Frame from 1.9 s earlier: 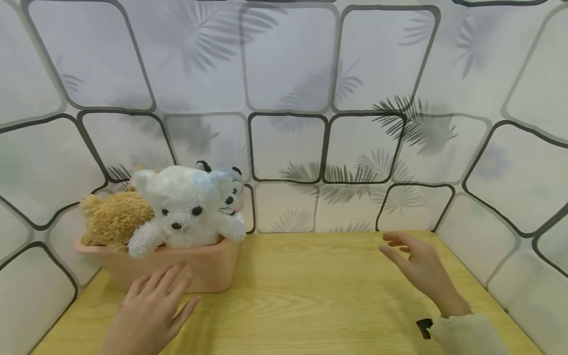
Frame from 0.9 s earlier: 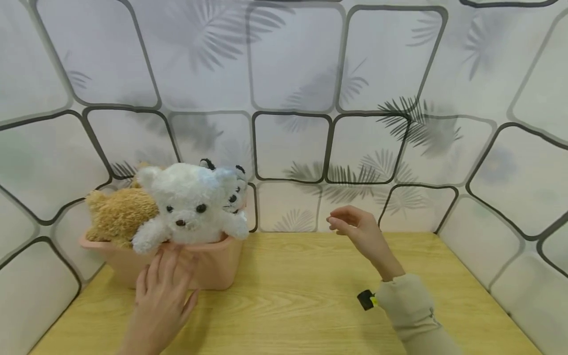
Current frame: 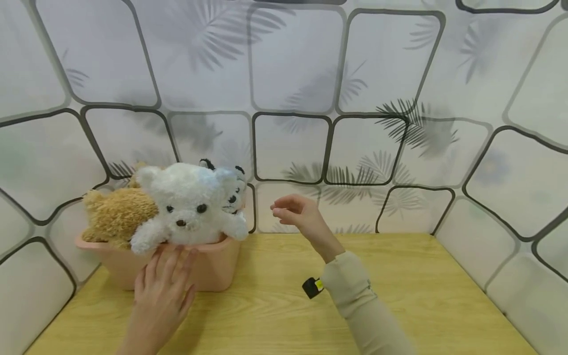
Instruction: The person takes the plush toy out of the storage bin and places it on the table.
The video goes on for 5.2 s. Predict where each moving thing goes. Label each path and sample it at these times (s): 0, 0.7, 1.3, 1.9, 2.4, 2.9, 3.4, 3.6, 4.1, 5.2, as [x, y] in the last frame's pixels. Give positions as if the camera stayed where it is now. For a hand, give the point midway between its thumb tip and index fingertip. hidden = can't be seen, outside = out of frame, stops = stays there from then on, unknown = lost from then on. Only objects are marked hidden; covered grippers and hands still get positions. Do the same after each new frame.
white plush teddy bear: [189, 211] [189, 211] [189, 211] [187, 211] [186, 214] [207, 205] [229, 195] [239, 193] [261, 195] [286, 197]
right hand: [274, 208] [239, 207] [219, 212] [198, 218] [209, 215] [229, 208] [242, 200] [249, 197] [272, 196] [303, 196]

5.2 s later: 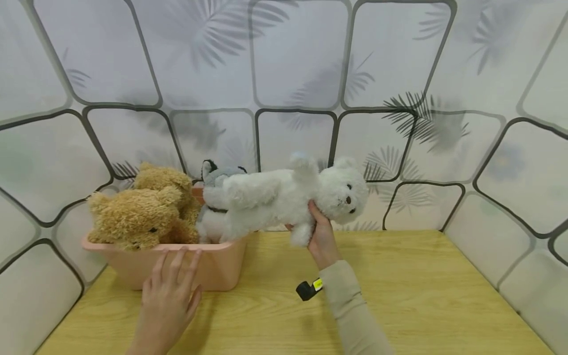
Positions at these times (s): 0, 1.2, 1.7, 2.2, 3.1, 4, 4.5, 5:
white plush teddy bear: [291, 196] [314, 200] [314, 198] [315, 196] [287, 201] stops
right hand: [308, 195] [326, 197] [325, 193] [324, 192] [294, 193] [293, 197] [293, 197] [307, 197]

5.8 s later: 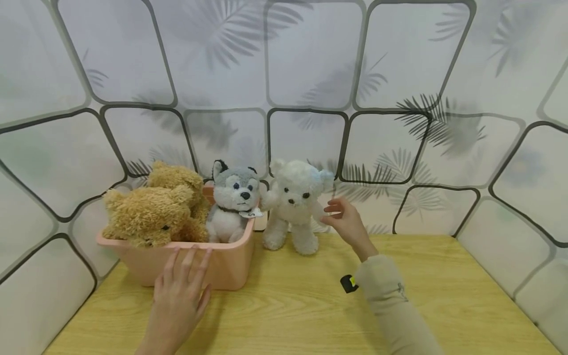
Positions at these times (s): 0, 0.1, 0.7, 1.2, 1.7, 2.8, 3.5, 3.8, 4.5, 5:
gray and white plush husky: [233, 202] [233, 202] [233, 202] [233, 202] [233, 202] [231, 202] [223, 208] [218, 212] [209, 215] [209, 217]
right hand: [325, 209] [322, 212] [306, 221] [280, 226] [262, 215] [249, 198] [236, 204] [229, 209] [221, 209] [212, 210]

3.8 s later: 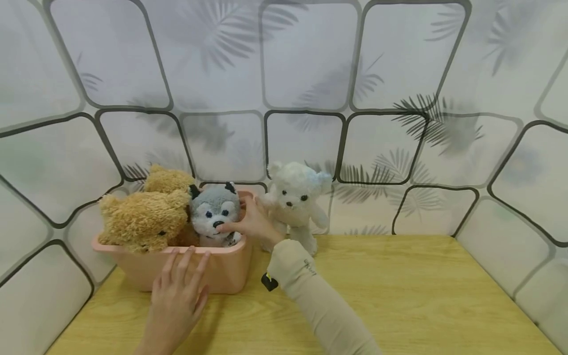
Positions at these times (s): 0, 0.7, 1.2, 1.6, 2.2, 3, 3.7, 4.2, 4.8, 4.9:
gray and white plush husky: [215, 216] [206, 219] [206, 220] [206, 221] [223, 207] [226, 206] [223, 202] [224, 199] [241, 201] [243, 203]
right hand: [226, 212] [218, 213] [210, 214] [210, 210] [235, 191] [249, 188] [243, 181] [246, 176] [277, 186] [280, 188]

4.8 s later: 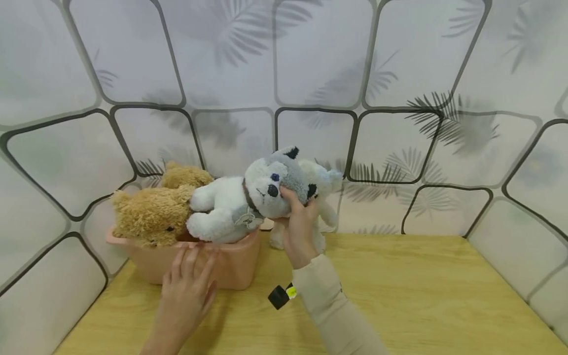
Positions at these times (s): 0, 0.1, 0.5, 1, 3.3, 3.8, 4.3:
gray and white plush husky: [250, 198] [252, 200] [262, 209] [278, 213] hidden hidden hidden
right hand: [286, 183] [289, 186] [301, 209] [316, 220] unknown

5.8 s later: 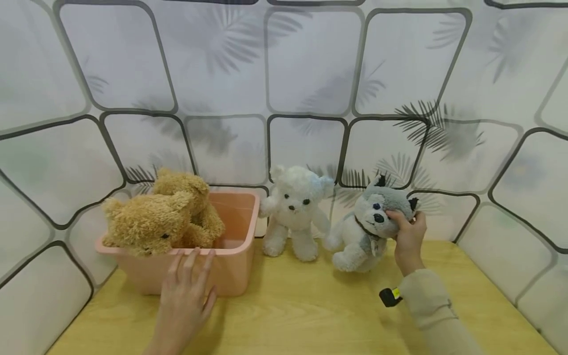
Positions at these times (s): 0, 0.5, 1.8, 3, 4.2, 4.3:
gray and white plush husky: [370, 226] [358, 223] [343, 223] stops
right hand: [395, 206] [375, 203] [351, 207] [366, 199] [263, 209] [255, 211]

